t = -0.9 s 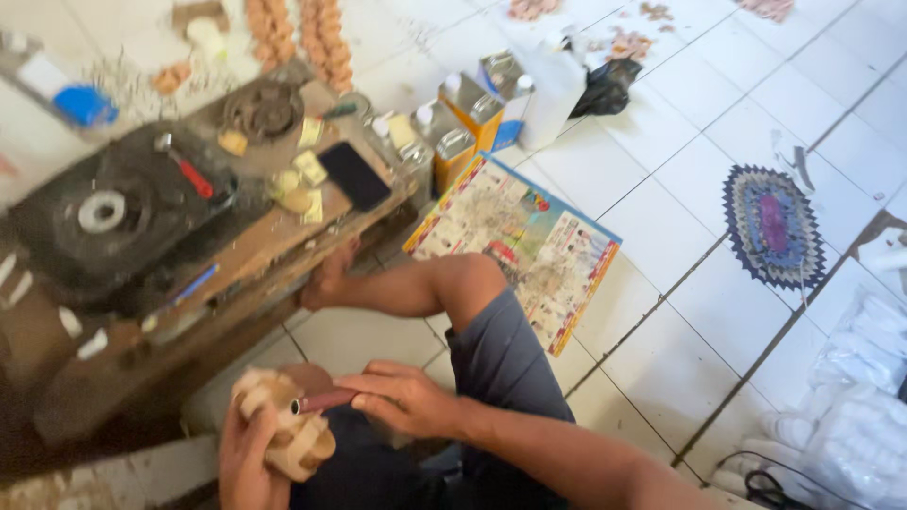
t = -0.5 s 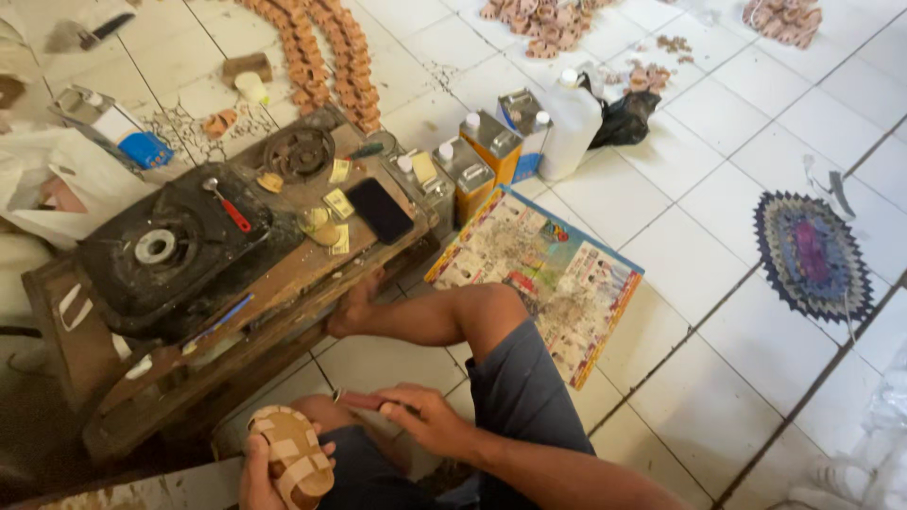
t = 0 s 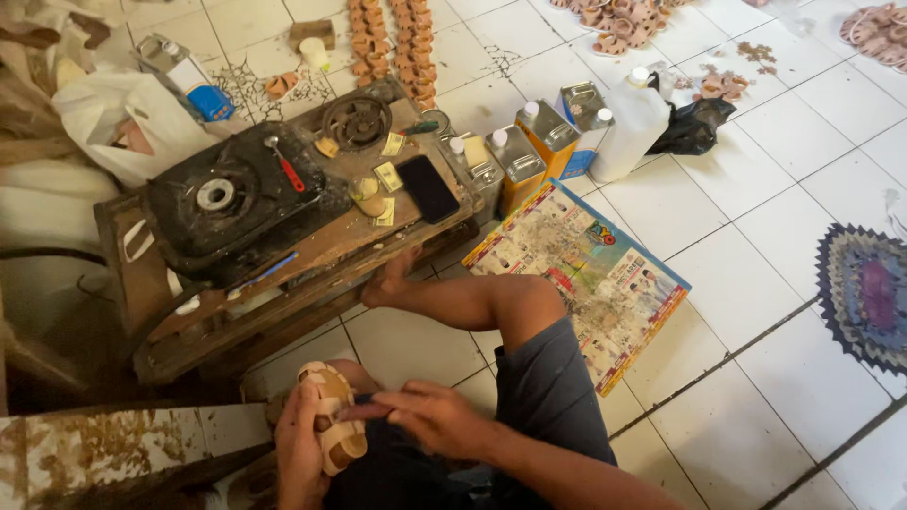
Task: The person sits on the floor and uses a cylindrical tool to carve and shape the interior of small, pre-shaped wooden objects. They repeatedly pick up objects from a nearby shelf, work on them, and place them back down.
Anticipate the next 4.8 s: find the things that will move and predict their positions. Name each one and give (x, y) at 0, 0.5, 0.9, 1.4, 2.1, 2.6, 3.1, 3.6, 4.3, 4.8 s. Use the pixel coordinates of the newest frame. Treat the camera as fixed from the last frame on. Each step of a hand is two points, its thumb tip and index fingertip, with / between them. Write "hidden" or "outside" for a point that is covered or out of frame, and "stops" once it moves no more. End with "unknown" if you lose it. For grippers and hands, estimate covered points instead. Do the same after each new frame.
reddish cylindrical metal tool: (366, 412) (393, 393) (397, 388) (351, 423) (352, 426) (351, 406) (369, 416) (371, 404) (409, 366) (371, 384)
left hand: (305, 383)/(328, 378) (309, 387)/(330, 374) (311, 382)/(324, 362) (319, 385)/(327, 369) (324, 387)/(331, 369) (312, 383)/(340, 377) (312, 390)/(339, 383) (305, 393)/(337, 388) (362, 421)/(336, 378) (368, 423)/(361, 386)
right hand: (394, 418)/(377, 396) (412, 405)/(399, 387) (422, 402)/(411, 385) (380, 428)/(361, 408) (391, 429)/(374, 411) (377, 412)/(363, 392) (382, 415)/(367, 397) (387, 408)/(373, 388) (426, 382)/(414, 366) (388, 388)/(372, 370)

